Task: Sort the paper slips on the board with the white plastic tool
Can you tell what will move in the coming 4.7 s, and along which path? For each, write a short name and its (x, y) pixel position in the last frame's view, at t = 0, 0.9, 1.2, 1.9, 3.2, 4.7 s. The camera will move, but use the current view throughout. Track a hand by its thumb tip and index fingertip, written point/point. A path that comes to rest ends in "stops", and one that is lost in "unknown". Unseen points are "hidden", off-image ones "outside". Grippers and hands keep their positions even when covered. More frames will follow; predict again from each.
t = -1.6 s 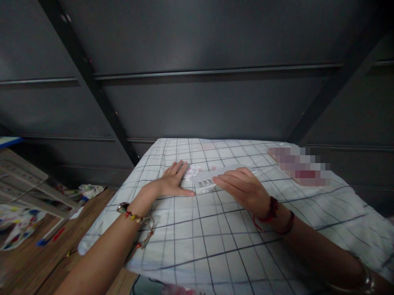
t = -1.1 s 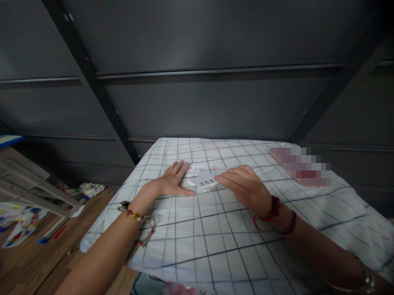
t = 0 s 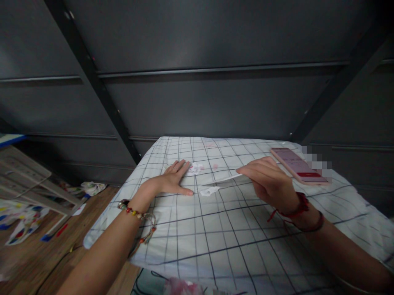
white slotted plastic scraper: (227, 180) (223, 187) (228, 186) (232, 205) (294, 265) (214, 164)
small bunch of white paper slips: (209, 191) (210, 196) (216, 203) (216, 221) hidden hidden
left hand: (193, 197)/(190, 163) (193, 197)/(191, 163) (194, 198)/(192, 163) (202, 231)/(217, 198) (199, 285)/(209, 223) (192, 186)/(185, 162)
right hand: (253, 176)/(237, 176) (252, 182)/(236, 184) (259, 179)/(243, 182) (257, 186)/(247, 194) (370, 282)/(311, 264) (235, 156)/(218, 152)

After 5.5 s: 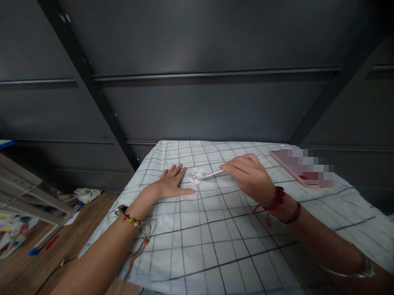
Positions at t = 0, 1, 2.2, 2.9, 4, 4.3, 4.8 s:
white slotted plastic scraper: (213, 175) (215, 180) (223, 174) (221, 184) (227, 179) (228, 179) (227, 185)
bunch of white paper slips with pink marks: (195, 178) (197, 185) (197, 197) (199, 201) (201, 205) stops
left hand: (194, 194)/(186, 168) (193, 184)/(186, 168) (194, 186)/(187, 167) (194, 186)/(187, 168) (194, 180)/(188, 165) stops
right hand: (232, 169)/(219, 172) (242, 172)/(227, 177) (247, 168)/(232, 171) (246, 175)/(231, 180) (252, 171)/(236, 175) (250, 169)/(236, 173) (250, 175)/(235, 178)

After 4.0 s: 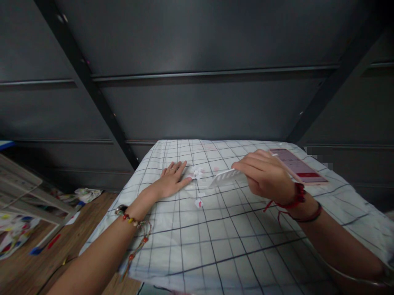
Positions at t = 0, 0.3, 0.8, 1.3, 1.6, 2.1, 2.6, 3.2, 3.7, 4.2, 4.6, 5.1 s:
white slotted plastic scraper: (225, 177) (225, 177) (224, 183) (214, 179) (216, 175) (217, 177) (212, 178) (217, 180) (211, 178) (215, 179) (220, 181) (216, 170)
right hand: (249, 169)/(233, 173) (247, 167)/(233, 171) (246, 172)/(232, 176) (235, 176)/(219, 176) (240, 173)/(224, 173) (240, 170)/(226, 170) (237, 176)/(220, 175) (241, 173)/(226, 174) (230, 174)/(216, 174) (239, 174)/(223, 176) (245, 174)/(230, 178) (237, 166)/(222, 165)

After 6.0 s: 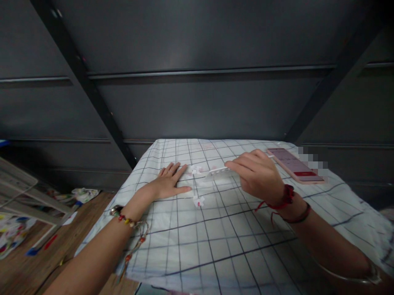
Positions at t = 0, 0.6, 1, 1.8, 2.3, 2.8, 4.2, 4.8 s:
white slotted plastic scraper: (217, 171) (221, 177) (221, 178) (219, 179) (230, 177) (220, 173) (230, 160) (208, 173)
right hand: (241, 167)/(227, 169) (247, 170)/(231, 172) (247, 170)/(230, 172) (246, 170)/(230, 174) (252, 166)/(236, 169) (243, 166)/(229, 169) (250, 159)/(234, 155) (225, 169)/(214, 170)

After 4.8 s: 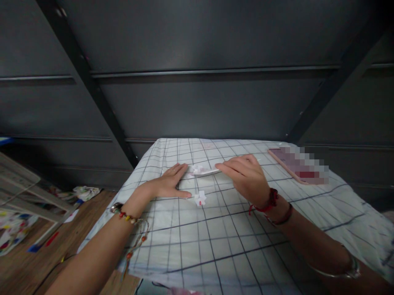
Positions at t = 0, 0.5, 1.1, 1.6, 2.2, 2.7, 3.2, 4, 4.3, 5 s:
white slotted plastic scraper: (210, 172) (209, 172) (209, 175) (215, 176) (211, 178) (209, 176) (214, 173) (220, 189) (221, 197) outside
bunch of white paper slips with pink marks: (200, 199) (200, 199) (200, 199) (200, 199) (200, 199) (200, 199) (200, 199) (206, 208) (205, 209) hidden
right hand: (227, 169)/(216, 169) (227, 168)/(215, 167) (226, 169)/(215, 172) (238, 167)/(222, 173) (236, 171)/(221, 174) (227, 172)/(216, 174) (237, 168)/(223, 171) (239, 173)/(227, 181) (243, 187)/(229, 193) outside

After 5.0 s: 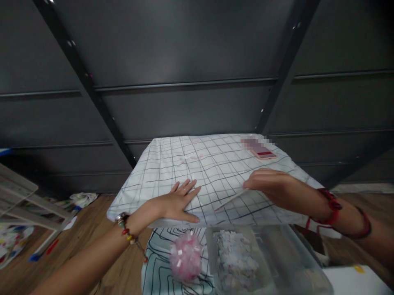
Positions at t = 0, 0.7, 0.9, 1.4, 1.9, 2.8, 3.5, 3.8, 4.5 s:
white slotted plastic scraper: (233, 197) (231, 159) (214, 146) (198, 143) (202, 152) (178, 154) (183, 155) (184, 159) (186, 158)
left hand: (198, 226)/(201, 189) (194, 196)/(197, 174) (184, 173)/(181, 154) (181, 174)/(176, 153) (181, 174)/(176, 154) (181, 175)/(173, 153) (178, 176)/(172, 154) (178, 176)/(172, 155) (176, 179)/(172, 156)
right hand: (261, 185)/(247, 195) (248, 152)/(235, 151) (226, 141)/(216, 138) (211, 141)/(203, 139) (214, 149)/(205, 149) (192, 150)/(186, 153) (198, 153)/(189, 152) (197, 154)/(190, 155) (197, 154)/(190, 156)

